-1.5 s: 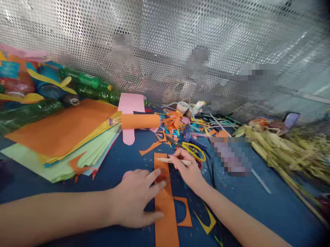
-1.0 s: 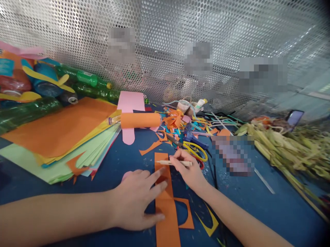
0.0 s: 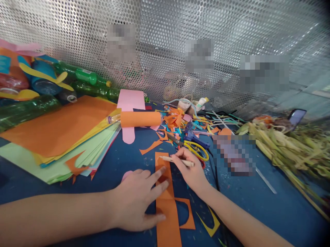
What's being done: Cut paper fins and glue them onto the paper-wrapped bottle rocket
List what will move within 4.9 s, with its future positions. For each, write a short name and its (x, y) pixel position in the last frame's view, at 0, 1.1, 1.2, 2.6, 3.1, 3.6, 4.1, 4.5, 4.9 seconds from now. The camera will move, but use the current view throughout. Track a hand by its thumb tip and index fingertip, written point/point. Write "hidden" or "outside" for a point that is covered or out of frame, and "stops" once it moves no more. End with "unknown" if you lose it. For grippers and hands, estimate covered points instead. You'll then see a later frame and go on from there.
white pen: (177, 161) (186, 164) (185, 164) (176, 166) (180, 163) (187, 163) (189, 164) (177, 163) (182, 159)
right hand: (173, 155)/(178, 162) (181, 157)/(186, 165) (181, 158)/(186, 165) (168, 161)/(173, 166) (175, 155)/(178, 163) (177, 155)/(184, 164) (178, 154)/(183, 165) (170, 157)/(175, 164) (178, 151)/(180, 159)

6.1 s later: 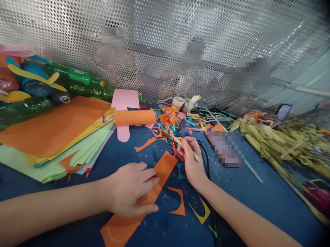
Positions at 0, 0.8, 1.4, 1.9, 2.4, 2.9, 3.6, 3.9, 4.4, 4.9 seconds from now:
orange paper strip: (146, 196) (159, 192) (159, 191) stops
white pen: (185, 148) (168, 153) (168, 155) (167, 156) (166, 157) (166, 157) (168, 154) (171, 155) (174, 157) (175, 159)
left hand: (157, 210)/(159, 183) (163, 202)/(160, 174) (162, 199)/(161, 173) stops
right hand: (183, 140)/(183, 145) (162, 149)/(166, 151) (162, 150)/(167, 156) (161, 151)/(167, 157) (160, 152)/(166, 158) (160, 152)/(166, 158) (162, 150)/(168, 156) (166, 150)/(172, 156) (169, 152)/(175, 158) (170, 153)/(176, 160)

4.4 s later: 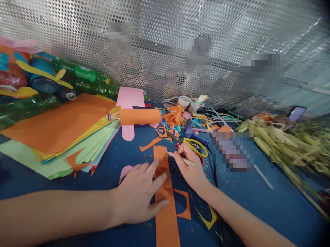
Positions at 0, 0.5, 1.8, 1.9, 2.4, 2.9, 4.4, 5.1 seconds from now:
orange paper strip: (164, 191) (165, 191) (165, 192) (165, 192) (165, 192) (165, 191) (159, 186) (159, 186)
white pen: (180, 158) (182, 161) (173, 160) (173, 160) (173, 160) (186, 158) (186, 151) (179, 155)
left hand: (167, 199)/(166, 174) (167, 200)/(167, 174) (166, 199)/(164, 175) (166, 200)/(164, 175) (167, 200)/(163, 175) (166, 199)/(163, 175) (147, 150)/(155, 141) (153, 154)/(155, 146)
right hand: (175, 153)/(182, 159) (177, 155)/(183, 161) (167, 154)/(172, 160) (167, 155)/(172, 161) (167, 155)/(172, 161) (181, 149)/(187, 158) (187, 145)/(185, 149) (180, 147)/(183, 156)

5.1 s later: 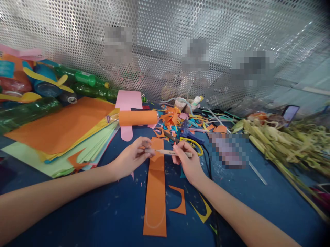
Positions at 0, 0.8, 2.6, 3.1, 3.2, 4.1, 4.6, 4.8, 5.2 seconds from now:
orange paper strip: (156, 183) (156, 183) (135, 160) (155, 163) (155, 164) (155, 167) stops
white pen: (174, 153) (167, 157) hidden hidden hidden hidden hidden hidden hidden
scissors with red and yellow handles: (183, 142) (183, 142) (187, 148) (180, 151) stops
left hand: (150, 152)/(151, 145) (153, 158)/(152, 156) (151, 130)/(154, 130) (168, 123)/(170, 126) (168, 124)/(170, 127) (166, 128)/(169, 132) stops
right hand: (175, 145)/(178, 154) (168, 151)/(172, 158) (180, 143)/(176, 148) (176, 150)/(167, 154) (175, 150)/(168, 156) (173, 152)/(166, 155) (174, 150)/(166, 155) (175, 150)/(168, 157) (175, 150)/(173, 162)

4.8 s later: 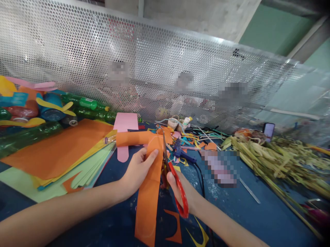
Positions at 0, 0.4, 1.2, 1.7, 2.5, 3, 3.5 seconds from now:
orange paper strip: (149, 188) (149, 188) (161, 189) (162, 189) (146, 179) (154, 183) (143, 176)
scissors with red and yellow handles: (170, 171) (170, 171) (171, 171) (171, 170) (172, 167) stops
right hand: (166, 171)/(161, 177) (166, 171)/(166, 183) unknown

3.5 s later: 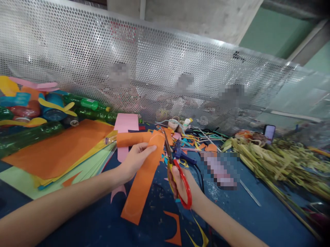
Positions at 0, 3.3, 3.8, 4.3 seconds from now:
orange paper strip: (143, 177) (134, 155) (135, 153) (135, 151)
scissors with red and yellow handles: (173, 166) (169, 174) hidden hidden
left hand: (159, 147)/(159, 152) (154, 152)/(156, 168) (155, 150)/(154, 166) (153, 150)/(153, 162)
right hand: (170, 164)/(171, 179) (168, 181)/(161, 188) unknown

